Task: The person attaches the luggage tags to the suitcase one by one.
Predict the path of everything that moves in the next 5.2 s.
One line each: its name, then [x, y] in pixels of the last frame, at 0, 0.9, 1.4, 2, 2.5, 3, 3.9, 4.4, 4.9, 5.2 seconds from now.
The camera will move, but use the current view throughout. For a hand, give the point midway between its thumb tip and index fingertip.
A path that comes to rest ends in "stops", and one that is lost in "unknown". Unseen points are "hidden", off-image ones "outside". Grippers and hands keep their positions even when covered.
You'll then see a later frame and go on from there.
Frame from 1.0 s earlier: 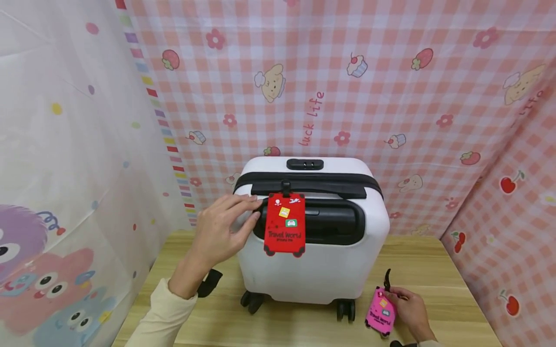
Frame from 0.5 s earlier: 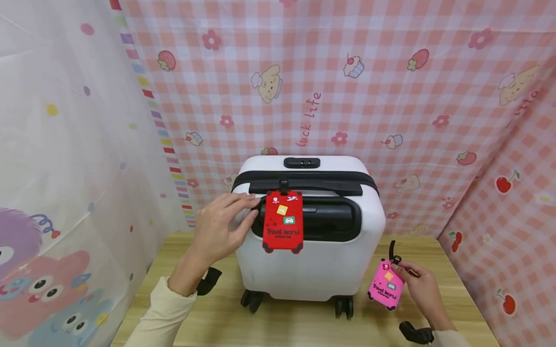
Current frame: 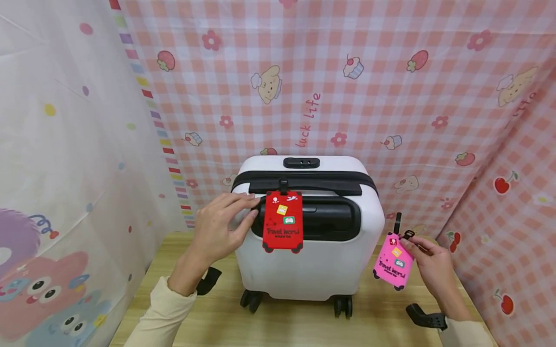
pink luggage tag: [394, 261] [396, 240] [378, 238] [367, 252] [359, 253] [346, 239] [335, 227] stops
left hand: [259, 206] [259, 206] [259, 206] [263, 192] [290, 174] [316, 182] [316, 185] [315, 185] [313, 180] [313, 177]
right hand: [395, 236] [398, 211] [373, 206] [354, 214] [344, 215] [335, 203] [324, 195] stops

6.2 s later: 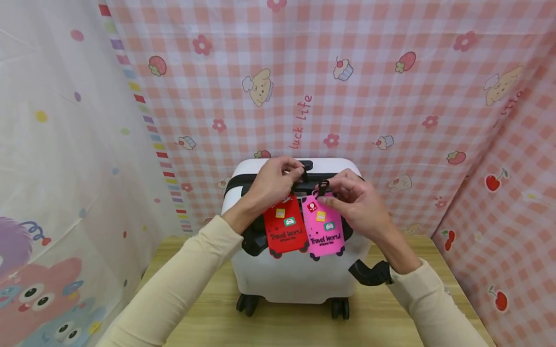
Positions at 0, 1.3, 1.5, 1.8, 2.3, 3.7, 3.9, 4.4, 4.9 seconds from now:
left hand: [302, 171] [302, 172] [303, 173] [303, 173] [302, 176] [304, 181] stops
right hand: [317, 195] [312, 193] [312, 191] [316, 187] stops

